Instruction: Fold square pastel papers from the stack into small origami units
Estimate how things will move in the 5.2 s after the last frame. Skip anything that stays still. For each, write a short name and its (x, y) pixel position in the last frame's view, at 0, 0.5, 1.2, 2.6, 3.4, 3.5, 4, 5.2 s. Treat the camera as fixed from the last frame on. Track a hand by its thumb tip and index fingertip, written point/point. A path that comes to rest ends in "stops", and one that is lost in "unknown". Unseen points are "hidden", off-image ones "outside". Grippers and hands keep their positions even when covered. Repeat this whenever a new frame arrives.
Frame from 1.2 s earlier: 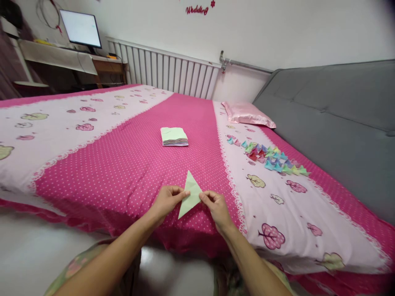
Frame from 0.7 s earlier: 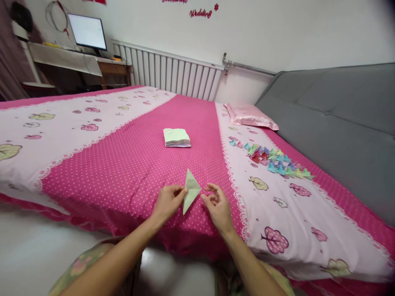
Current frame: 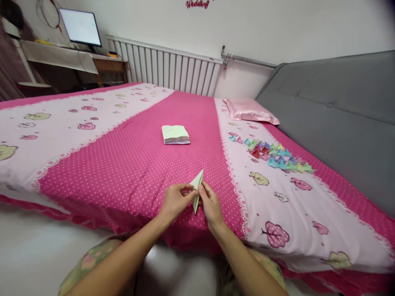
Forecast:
light green folded paper: (197, 188) (194, 190) (193, 194) (195, 191) (194, 189) (193, 189) (194, 189) (192, 201)
left hand: (197, 192)/(194, 188) (195, 193)/(193, 187) (195, 191)/(195, 187) (196, 194)/(194, 187) (189, 194)/(191, 184) (189, 192)/(190, 184) (188, 188)/(191, 186) (187, 218)/(193, 194)
right hand: (200, 186)/(196, 179) (199, 186)/(193, 181) (199, 186)/(194, 181) (198, 185)/(192, 185) (195, 193)/(192, 185) (195, 192)/(191, 186) (196, 191)/(194, 183) (194, 218)/(192, 192)

